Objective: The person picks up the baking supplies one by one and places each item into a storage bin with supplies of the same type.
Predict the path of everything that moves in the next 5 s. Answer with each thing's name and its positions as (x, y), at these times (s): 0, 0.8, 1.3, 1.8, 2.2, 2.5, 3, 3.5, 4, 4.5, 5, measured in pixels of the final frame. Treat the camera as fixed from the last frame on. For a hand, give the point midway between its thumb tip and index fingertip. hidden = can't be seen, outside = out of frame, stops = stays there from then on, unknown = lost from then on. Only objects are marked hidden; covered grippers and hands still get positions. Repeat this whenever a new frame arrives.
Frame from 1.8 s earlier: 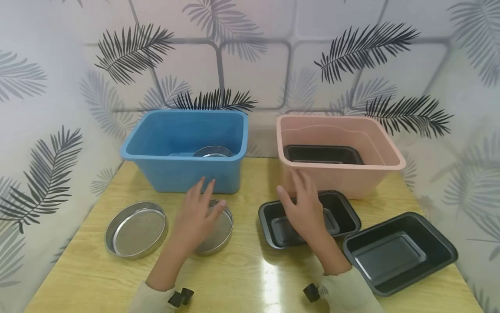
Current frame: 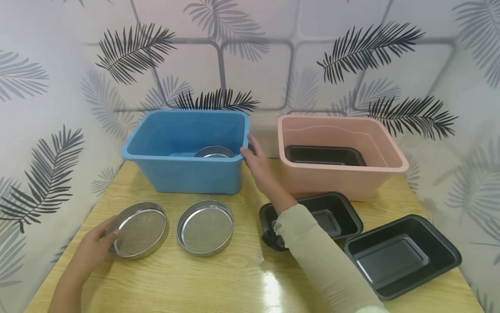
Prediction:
round metal sieve: (138, 230) (140, 230) (135, 227) (137, 213) (143, 191) (156, 177) (172, 157) (185, 137) (198, 129) (213, 138) (214, 144)
left hand: (131, 215) (129, 219) (124, 218) (122, 204) (126, 186) (139, 172) (159, 149) (172, 129) (185, 122) (205, 128) (210, 136)

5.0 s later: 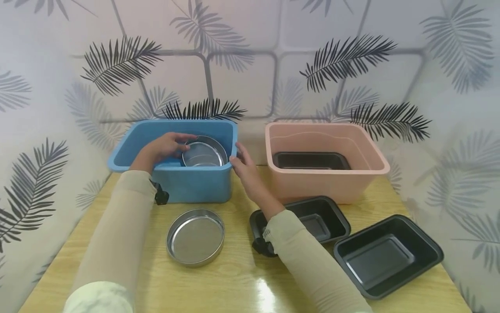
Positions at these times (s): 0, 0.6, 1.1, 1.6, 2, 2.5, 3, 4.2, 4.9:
round metal sieve: (195, 237) (195, 237) (195, 237) (195, 237) (195, 237) (195, 237) (196, 237) (194, 238) (184, 225)
left hand: (199, 144) (199, 150) (196, 147) (193, 140) (171, 183) (173, 219) (184, 225) (181, 222) (168, 212)

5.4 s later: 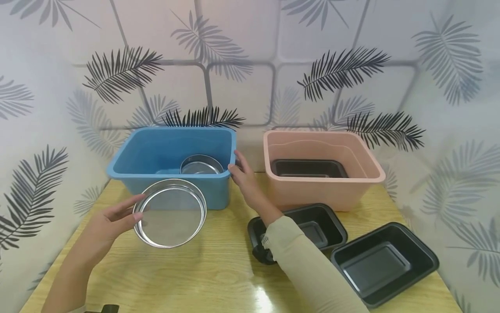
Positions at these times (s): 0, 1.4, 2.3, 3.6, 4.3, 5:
round metal sieve: (170, 213) (186, 151) (199, 156) (203, 163) stops
left hand: (153, 202) (172, 142) (191, 146) (197, 150) (198, 150) (211, 163)
right hand: (235, 157) (234, 157) (234, 157) (235, 157) (234, 157) (242, 164)

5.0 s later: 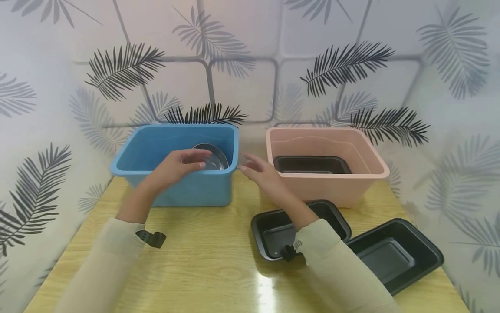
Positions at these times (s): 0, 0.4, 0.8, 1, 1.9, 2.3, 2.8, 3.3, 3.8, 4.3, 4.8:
left hand: (214, 159) (220, 171) (245, 176) (255, 173) (272, 153) stops
right hand: (245, 161) (261, 164) (288, 177) (301, 184) (329, 202) (325, 204) (323, 204) (320, 204) (318, 197) (316, 200) (325, 197)

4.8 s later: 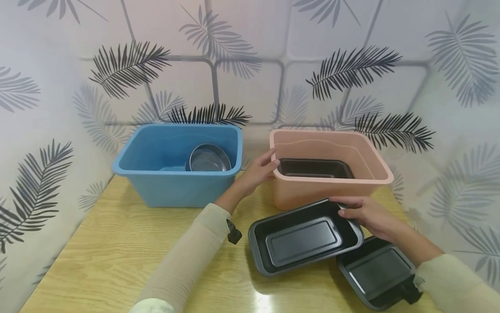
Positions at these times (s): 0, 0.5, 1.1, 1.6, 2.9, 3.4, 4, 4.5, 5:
black loaf pan: (305, 237) (327, 225) (365, 195) (377, 170) (328, 163) (321, 165) (319, 167) (314, 172) (314, 172)
right hand: (328, 201) (349, 190) (391, 171) (402, 152) (349, 148) (341, 148) (339, 151) (338, 149) (337, 144)

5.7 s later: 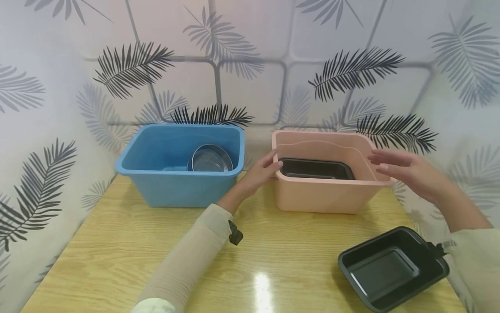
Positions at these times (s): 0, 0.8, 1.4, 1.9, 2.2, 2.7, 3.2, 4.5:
black loaf pan: (393, 268) (393, 268) (393, 268) (393, 267) (393, 268) (392, 266) (383, 257) (387, 204)
right hand: (364, 159) (395, 197) (398, 220) (396, 228) (398, 227) (401, 228) (401, 226) (416, 191)

